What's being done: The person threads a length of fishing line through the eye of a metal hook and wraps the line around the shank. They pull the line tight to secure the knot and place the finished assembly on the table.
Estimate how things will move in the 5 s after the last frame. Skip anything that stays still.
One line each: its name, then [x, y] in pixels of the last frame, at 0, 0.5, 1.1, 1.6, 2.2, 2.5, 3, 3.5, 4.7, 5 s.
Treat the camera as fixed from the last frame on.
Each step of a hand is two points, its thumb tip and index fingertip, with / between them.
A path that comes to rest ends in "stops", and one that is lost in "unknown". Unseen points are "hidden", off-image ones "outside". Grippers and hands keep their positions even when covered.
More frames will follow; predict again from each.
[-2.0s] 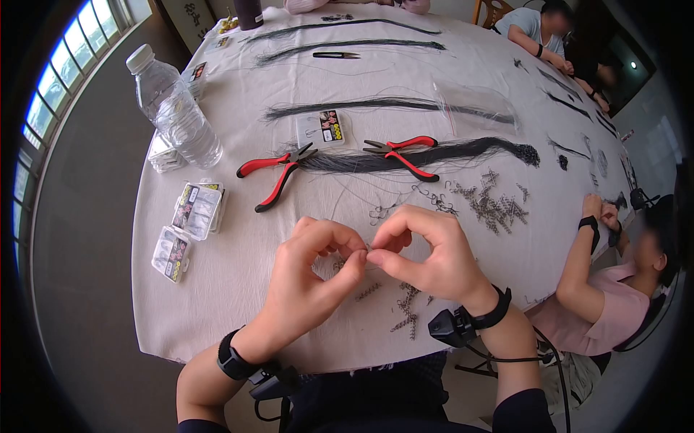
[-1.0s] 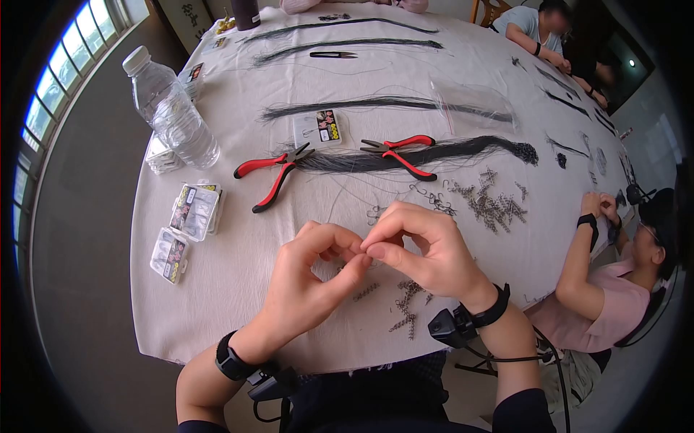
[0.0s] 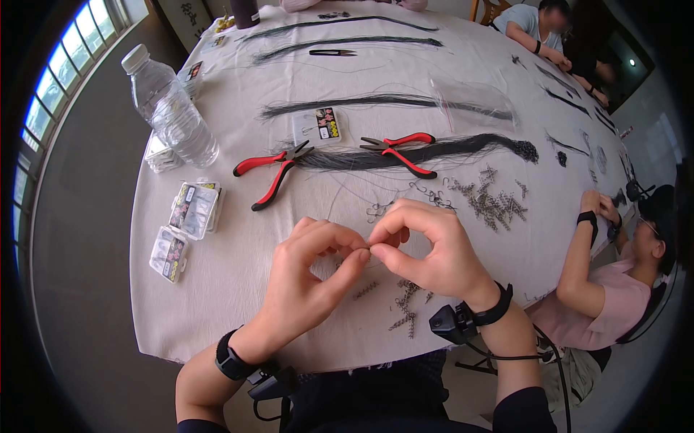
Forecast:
left hand: [362, 256]/[357, 251] [357, 255]/[355, 249] [359, 255]/[356, 247] [361, 252]/[357, 249] [365, 256]/[360, 251] [369, 263]/[367, 253] [362, 256]/[360, 251] [348, 241]/[347, 239] stops
right hand: [377, 248]/[380, 242] [375, 246]/[378, 240] [378, 249]/[382, 243] [375, 253]/[381, 244] [374, 250]/[375, 248] [372, 247]/[379, 248] [372, 250]/[378, 245] [375, 233]/[359, 262] [380, 233]/[380, 238] [383, 231]/[384, 233]

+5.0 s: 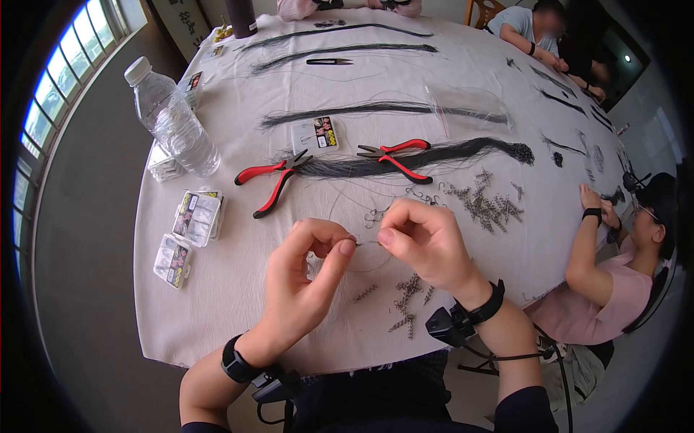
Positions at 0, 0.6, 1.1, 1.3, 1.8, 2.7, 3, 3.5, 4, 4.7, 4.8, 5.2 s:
left hand: [344, 246]/[343, 244] [346, 243]/[345, 242] [356, 258]/[352, 250] [356, 256]/[354, 250] [357, 257]/[358, 250] [352, 251]/[353, 249] [353, 254]/[349, 248] [352, 255]/[349, 248] [352, 253]/[351, 246] stops
right hand: [379, 235]/[381, 237] [375, 242]/[384, 239] [376, 248]/[382, 247] [368, 254]/[379, 252] [364, 262]/[381, 250] [374, 244]/[374, 235] [373, 246]/[375, 236] [372, 243]/[376, 234] [367, 254]/[372, 242] [367, 256]/[368, 237] [370, 254]/[367, 239] [374, 248]/[372, 238]

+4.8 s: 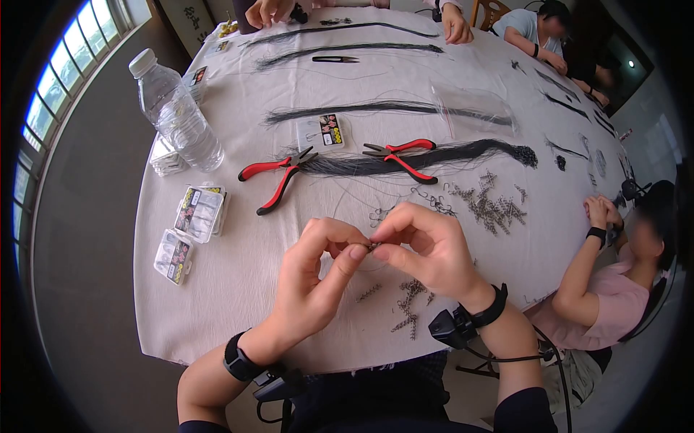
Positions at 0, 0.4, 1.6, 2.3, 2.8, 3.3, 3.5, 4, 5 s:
hook and spring rig with fishing line: [371, 246] [371, 246] [370, 248] [355, 242] [357, 243] [359, 246] [358, 244] [356, 245] [375, 252]
left hand: [361, 251]/[361, 247] [363, 253]/[361, 248] [356, 253]/[360, 245] [342, 232]/[347, 233] unknown
right hand: [376, 253]/[374, 238] [380, 248]/[378, 237] [381, 243]/[386, 248] [371, 254]/[376, 235] [373, 254]/[374, 239] [381, 248]/[371, 241] [382, 242]/[374, 238] [380, 249]/[382, 241] [385, 257]/[390, 246]

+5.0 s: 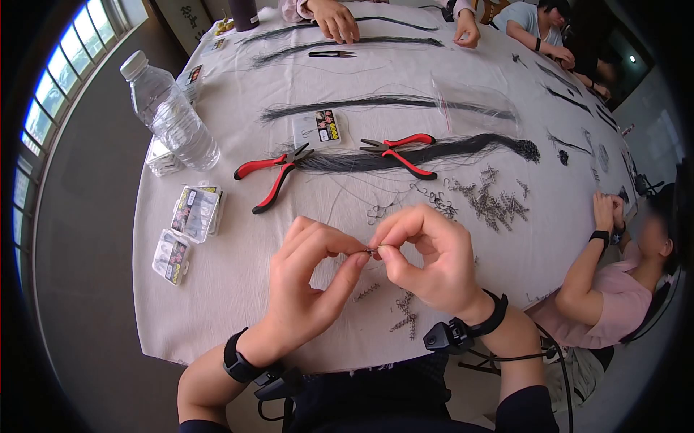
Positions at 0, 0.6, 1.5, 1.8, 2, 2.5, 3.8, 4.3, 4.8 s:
hook and spring rig with fishing line: [371, 251] [371, 250] [369, 251] [367, 248] [368, 250] [369, 255] [370, 255] [373, 256] [359, 261]
right hand: [381, 257]/[386, 246] [379, 252]/[387, 244] [373, 259]/[395, 245] [379, 252]/[405, 237] [378, 252]/[409, 237] [376, 253]/[410, 247] [377, 258]/[411, 248] [377, 261]/[409, 242] [373, 265]/[370, 241]

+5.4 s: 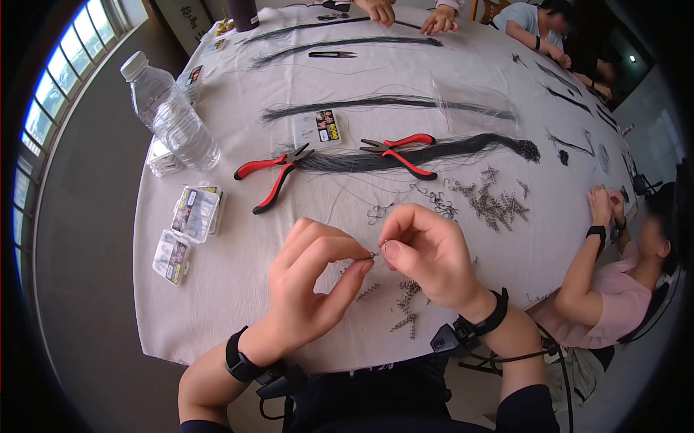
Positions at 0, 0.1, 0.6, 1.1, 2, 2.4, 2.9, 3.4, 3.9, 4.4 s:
hook and spring rig with fishing line: [371, 257] [372, 255] [372, 251] [371, 250] [358, 247] [365, 249] [358, 255] [371, 258] stops
left hand: [360, 263]/[360, 255] [362, 262]/[359, 254] [368, 262]/[364, 238] [368, 262]/[366, 245] [352, 253]/[350, 247] [353, 255]/[354, 248] [356, 260]/[359, 248] [355, 265]/[356, 251] [356, 271]/[362, 259] [349, 271]/[359, 261]
right hand: [383, 250]/[378, 242] [385, 244]/[380, 237] [391, 236]/[382, 228] [385, 231]/[377, 225] [386, 247]/[379, 230] [380, 253]/[382, 243] [380, 259]/[382, 246] [385, 266]/[385, 258] stops

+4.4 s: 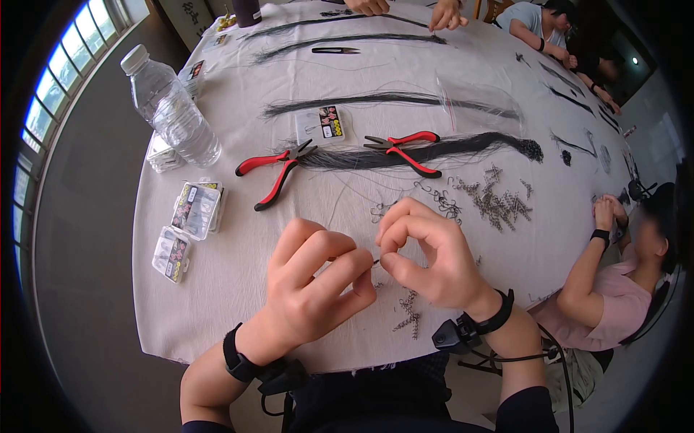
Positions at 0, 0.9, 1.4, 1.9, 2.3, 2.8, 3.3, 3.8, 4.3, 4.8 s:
hook and spring rig with fishing line: [375, 262] [379, 256] [367, 247] [362, 246] [391, 236] [487, 235] [538, 233] [566, 231] stops
small metal coil spring: [477, 263] [477, 263] [477, 263] [477, 263] [477, 263] [477, 263] [477, 263] [465, 265] [366, 239] [342, 216]
left hand: [353, 270]/[364, 260] [374, 267]/[372, 254] [373, 257]/[362, 247] [367, 254]/[351, 245] [361, 254]/[345, 221] [285, 185]/[282, 173] [280, 181]/[280, 172] [313, 200]/[310, 190] [359, 252]/[354, 234] [331, 229]/[339, 214]
right hand: [387, 263]/[389, 259] [397, 246]/[393, 246] [400, 237]/[401, 235] [387, 245]/[387, 237] [400, 227]/[403, 217] [586, 217]/[588, 216] [555, 209]/[555, 201] [476, 271]/[473, 265] [375, 243]/[373, 226] [404, 198]/[400, 195]

